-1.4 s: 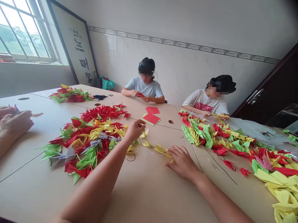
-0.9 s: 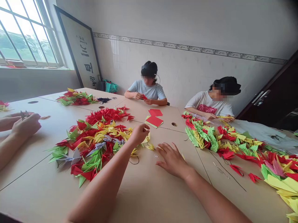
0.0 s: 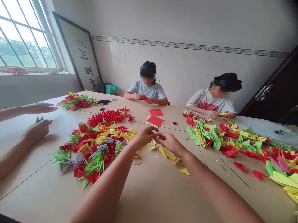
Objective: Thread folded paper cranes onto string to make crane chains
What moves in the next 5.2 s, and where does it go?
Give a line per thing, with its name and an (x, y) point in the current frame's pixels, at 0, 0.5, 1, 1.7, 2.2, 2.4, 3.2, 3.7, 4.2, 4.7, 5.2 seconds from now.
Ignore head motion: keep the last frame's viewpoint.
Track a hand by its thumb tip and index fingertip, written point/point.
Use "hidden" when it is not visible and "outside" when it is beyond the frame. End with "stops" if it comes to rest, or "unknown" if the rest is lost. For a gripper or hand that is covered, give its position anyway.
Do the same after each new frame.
yellow paper crane chain: (167, 153) (174, 156) (173, 134) (198, 153) (184, 153) (184, 153) (183, 153) (184, 154) (186, 154) (184, 153) (190, 155)
left hand: (159, 134)/(159, 132) (159, 124)/(155, 118) (152, 122)/(153, 117) (175, 150)/(176, 142) (155, 151)/(158, 145) (159, 155)/(158, 146) (164, 153)/(162, 147) (170, 152)/(168, 146) (173, 154)/(172, 147) (178, 156)/(175, 150) (187, 160)/(183, 150)
right hand: (155, 137)/(153, 136) (157, 129)/(159, 131) (204, 113)/(203, 114) (229, 138)/(225, 138) (218, 161)/(216, 162) (215, 162)/(214, 164) stops

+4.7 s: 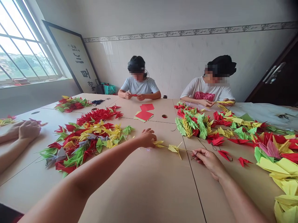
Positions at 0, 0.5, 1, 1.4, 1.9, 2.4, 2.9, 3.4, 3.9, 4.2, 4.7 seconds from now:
yellow paper crane chain: (163, 145) (168, 147) (169, 147) (148, 142) (159, 149) (149, 160) (147, 153) (138, 153) (139, 155) (139, 156) (152, 139)
left hand: (157, 149)/(156, 143) (164, 152)/(163, 142) (172, 153)/(173, 146) (179, 152)/(179, 152) (170, 144)/(165, 148) (153, 129)/(166, 142) (157, 138)/(160, 142) (151, 135)/(156, 126) (155, 133)/(163, 127) (151, 125)/(162, 127) (146, 129)/(153, 117)
right hand: (191, 151)/(192, 154) (192, 151)/(192, 154) (191, 151)/(192, 154) (193, 150)/(193, 153) (194, 134)/(194, 135) (184, 108)/(185, 110) (186, 108)/(188, 112) (163, 135)/(165, 143) (157, 132)/(165, 144) (156, 132)/(161, 142) (158, 128)/(166, 140)

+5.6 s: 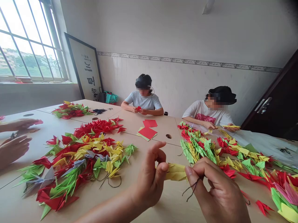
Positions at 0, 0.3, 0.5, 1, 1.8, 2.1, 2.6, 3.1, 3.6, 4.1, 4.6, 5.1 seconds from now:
yellow paper crane chain: (175, 173) (172, 172) (172, 171) (171, 171) (162, 180) (163, 187) (164, 183) (160, 201) (163, 200) (163, 197) (165, 194) (183, 168)
left hand: (164, 163)/(166, 145) (160, 158)/(161, 142) (159, 158)/(159, 142) (158, 166)/(158, 144) (162, 145)/(162, 140) (172, 149)/(174, 150) (172, 148)/(174, 148) (179, 157)/(181, 160) (180, 157)/(182, 160) (173, 150)/(177, 155) (167, 147)/(179, 155) (190, 181)/(186, 157)
right hand: (186, 168)/(195, 187) (184, 172)/(191, 191) (184, 171)/(190, 189) (185, 170)/(191, 188) (188, 171)/(187, 179) (188, 166)/(192, 179) (187, 159)/(188, 170) (180, 175)/(181, 182) (182, 178)/(177, 177) (178, 184)/(179, 189) (181, 178)/(183, 184) (198, 163)/(198, 167)

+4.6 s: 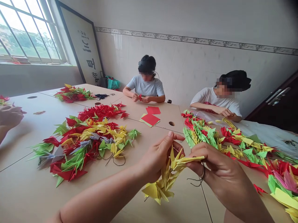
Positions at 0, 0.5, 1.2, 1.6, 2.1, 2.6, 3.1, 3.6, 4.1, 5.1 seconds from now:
yellow paper crane chain: (169, 175) (189, 152) (190, 155) (188, 155) (183, 155) (184, 162) (179, 166) (165, 175) (163, 166) (165, 169)
left hand: (173, 131)/(185, 140) (197, 165)/(192, 142) (196, 166)/(193, 147) (197, 161)/(190, 160) (190, 159)/(191, 156) (196, 163)/(189, 170) (192, 160)/(185, 169) (188, 155)/(182, 166) (177, 137)/(172, 147) (188, 156)/(183, 164)
right hand: (187, 162)/(188, 167) (207, 148)/(206, 153) (203, 159)/(202, 160) (199, 161)/(196, 153) (200, 168)/(205, 174) (201, 162)/(209, 177) (242, 147)/(241, 169) (271, 139)/(267, 159) (270, 140)/(285, 127) (217, 139)/(214, 153)

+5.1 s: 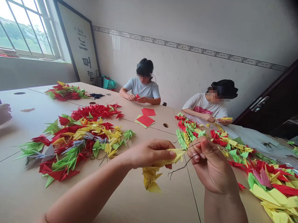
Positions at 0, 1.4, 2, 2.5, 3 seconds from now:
yellow paper crane chain: (158, 165) (190, 146) (191, 151) (195, 145) (201, 147)
left hand: (179, 153)/(175, 161) (179, 156)/(181, 142) (183, 159)/(181, 151) (176, 150)/(180, 136) (174, 139)/(185, 139)
right hand: (203, 138)/(201, 150) (217, 148)/(217, 145) unknown

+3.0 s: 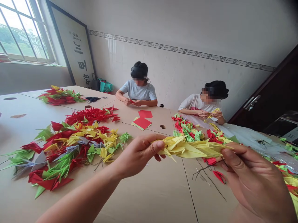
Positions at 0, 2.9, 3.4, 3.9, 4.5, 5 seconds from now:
yellow paper crane chain: (192, 149) (184, 142) stops
green paper crane chain: (124, 138) (124, 138) (124, 138) (124, 138) (142, 149) (142, 163)
right hand: (223, 150)/(223, 148) (196, 164)/(196, 159) (175, 172)/(172, 165) (177, 175)/(176, 171) (178, 177)/(176, 173) (177, 177)/(176, 174)

